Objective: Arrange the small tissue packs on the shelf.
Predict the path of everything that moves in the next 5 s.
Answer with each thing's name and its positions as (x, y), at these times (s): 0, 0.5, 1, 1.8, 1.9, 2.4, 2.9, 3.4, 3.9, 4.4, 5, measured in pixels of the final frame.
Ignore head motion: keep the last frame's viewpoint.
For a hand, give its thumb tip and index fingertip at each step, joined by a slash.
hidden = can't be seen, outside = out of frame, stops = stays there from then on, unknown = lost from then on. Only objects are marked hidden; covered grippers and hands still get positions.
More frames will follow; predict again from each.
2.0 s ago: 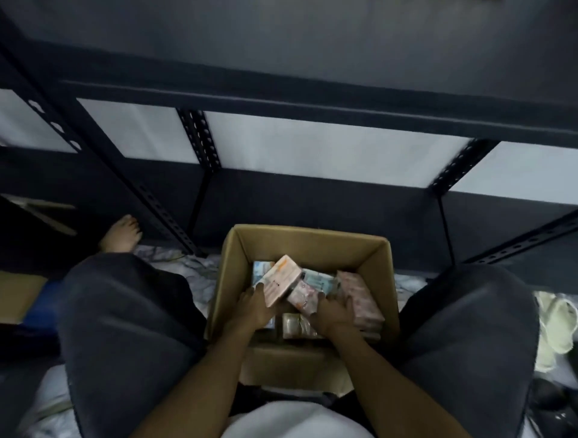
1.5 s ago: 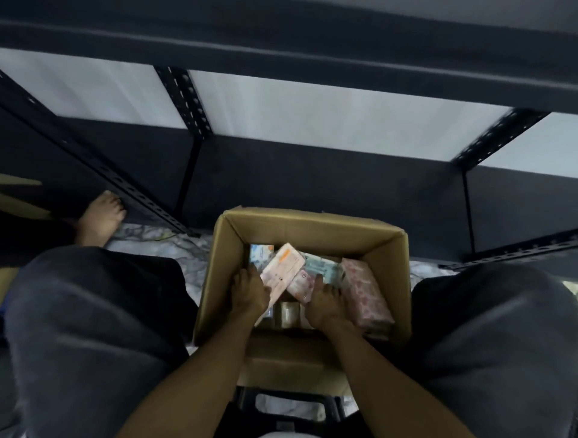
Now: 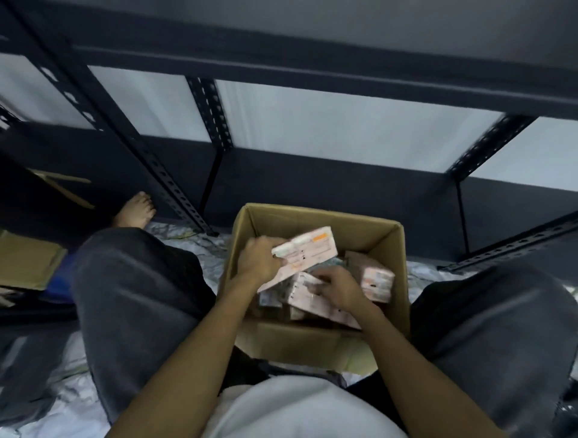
pink tissue multipack: (296, 256) (291, 147) outside outside outside outside outside outside outside outside outside
pink tissue multipack: (322, 300) (393, 206) outside outside outside outside outside outside outside outside outside
left hand: (286, 260)/(287, 240) (265, 151)/(268, 108) outside outside outside outside outside outside outside outside outside
right hand: (310, 289)/(307, 281) (390, 199)/(386, 162) outside outside outside outside outside outside outside outside outside

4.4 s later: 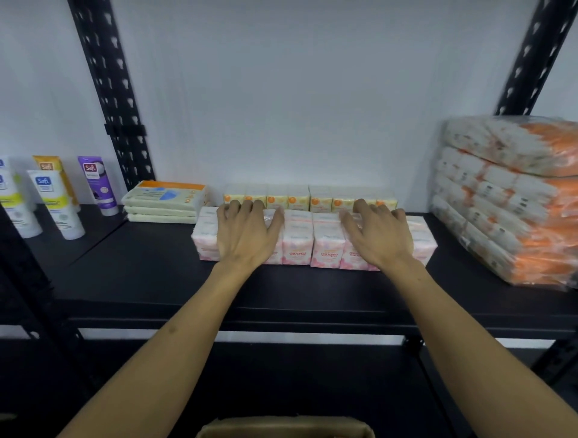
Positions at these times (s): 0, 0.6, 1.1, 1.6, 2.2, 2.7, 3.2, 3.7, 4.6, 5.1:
pink tissue multipack: (252, 236) (250, 256) (247, 260) (251, 245) (255, 243) (255, 243) (272, 212) (247, 215) (253, 251) (252, 249)
pink tissue multipack: (373, 241) (381, 261) (382, 263) (378, 248) (376, 252) (380, 255) (380, 255) (381, 255) (381, 252) (356, 219)
left hand: (276, 210)/(259, 219) (272, 253)/(257, 239) (270, 220)/(256, 223) (268, 221)/(249, 226) (269, 243)/(259, 227) (312, 262)/(306, 215) (303, 176)/(281, 156) (281, 197)/(263, 150) (234, 229)/(198, 228) (234, 231)/(192, 225)
right hand: (348, 212)/(358, 220) (359, 253)/(366, 246) (356, 218)/(361, 230) (361, 215)/(370, 238) (358, 237)/(366, 216) (345, 243)/(357, 233) (341, 247)/(357, 235) (340, 248)/(357, 236) (339, 244)/(354, 219) (359, 184)/(358, 196)

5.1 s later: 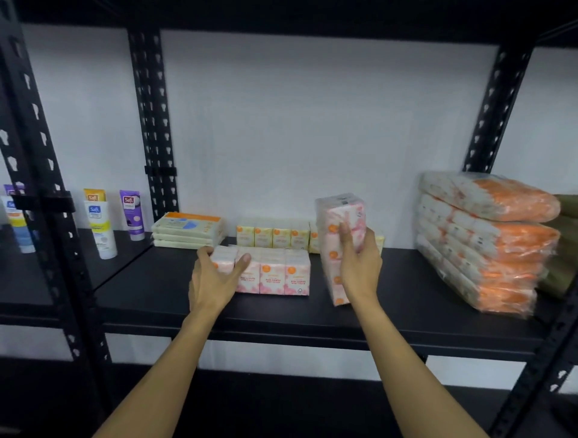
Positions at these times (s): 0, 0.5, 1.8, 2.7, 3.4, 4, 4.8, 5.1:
pink tissue multipack: (260, 271) (260, 271) (259, 271) (269, 249) stops
pink tissue multipack: (343, 248) (336, 254) (365, 280) (354, 254) stops
left hand: (247, 255)/(212, 250) (247, 255)/(212, 250) (283, 282)/(271, 255) (288, 256)/(280, 234) (292, 278)/(278, 246) (287, 354)/(272, 318) outside outside
right hand: (345, 221)/(347, 230) (333, 214)/(359, 187) (338, 291)/(351, 259) (332, 261)/(342, 239) (331, 273)/(348, 236) (318, 350)/(326, 324) outside outside

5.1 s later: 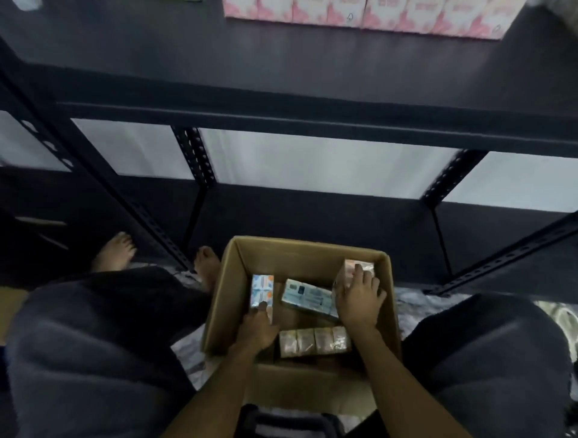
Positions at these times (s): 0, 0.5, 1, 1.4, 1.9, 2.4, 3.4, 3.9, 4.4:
pink tissue multipack: (355, 279) (330, 295) (322, 312) (332, 326) (324, 326) (308, 309) (360, 238) (472, 110) (449, 81)
blue tissue multipack: (261, 300) (264, 294) (271, 309) (272, 307) (271, 310) (276, 307) (230, 234) hidden outside
left hand: (281, 319)/(263, 301) (282, 311)/(254, 293) (276, 328)/(254, 311) (273, 299)/(259, 311) (279, 306)/(264, 308) (288, 304)/(276, 300) (230, 212)/(233, 192) outside (322, 7)/outside
right hand: (340, 282)/(357, 269) (315, 286)/(334, 266) (292, 313)/(304, 291) (325, 314)/(344, 316) (323, 317)/(324, 315) (320, 301)/(313, 300) (382, 225)/(368, 208) outside/(527, 5) outside/(480, 17)

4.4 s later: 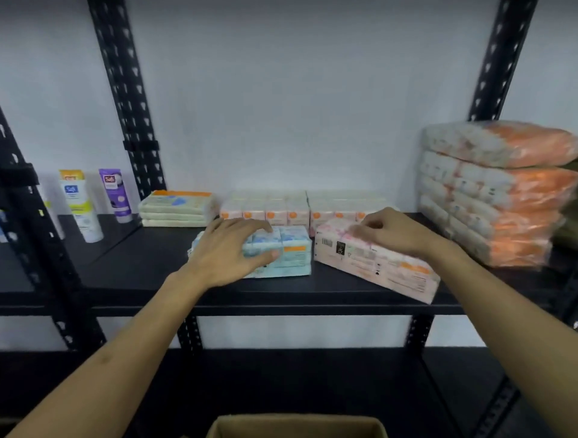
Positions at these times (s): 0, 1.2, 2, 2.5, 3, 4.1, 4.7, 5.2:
pink tissue multipack: (377, 260) (371, 244) (370, 250) (369, 251) (369, 241) (373, 256) (368, 247) (365, 244)
left hand: (277, 251)/(271, 231) (274, 208)/(264, 233) (272, 244)/(265, 236) (278, 220)/(262, 240) (277, 217)/(262, 223) (280, 223)/(262, 235) (273, 233)/(257, 230) (297, 251)/(280, 214)
right hand: (351, 226)/(370, 241) (342, 210)/(365, 233) (346, 249)/(357, 243) (342, 215)/(359, 241) (349, 210)/(363, 235) (348, 219)/(362, 235) (361, 225)/(370, 234) (356, 230)/(360, 227)

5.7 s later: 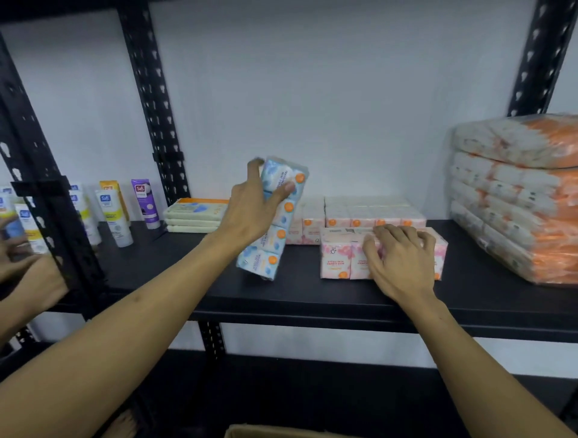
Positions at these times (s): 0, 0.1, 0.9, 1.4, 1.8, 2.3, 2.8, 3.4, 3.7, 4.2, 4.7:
pink tissue multipack: (383, 254) (383, 254) (380, 253) (376, 244) (363, 219) (370, 220) (384, 255) (386, 251) (381, 242) stops
blue tissue multipack: (273, 219) (271, 220) (262, 240) (260, 249) (261, 248) (261, 247) (262, 248) (264, 245) (273, 240) (274, 238) (270, 242)
left hand: (290, 180)/(266, 160) (290, 181)/(264, 132) (254, 238)/(214, 215) (254, 245)/(212, 227) (254, 243)/(212, 229) (253, 243)/(213, 229) (255, 245)/(212, 230) (295, 250)/(283, 226) (302, 245)/(290, 222) (304, 243)/(290, 220) (301, 296)/(292, 274)
right hand: (371, 239)/(379, 236) (371, 239)/(379, 236) (345, 258)/(366, 230) (346, 231)/(366, 224) (378, 186)/(376, 223) (368, 165)/(374, 158) (445, 238)/(433, 247) (357, 263)/(364, 229) (353, 254)/(361, 223) (353, 252)/(362, 221) (343, 295)/(347, 282)

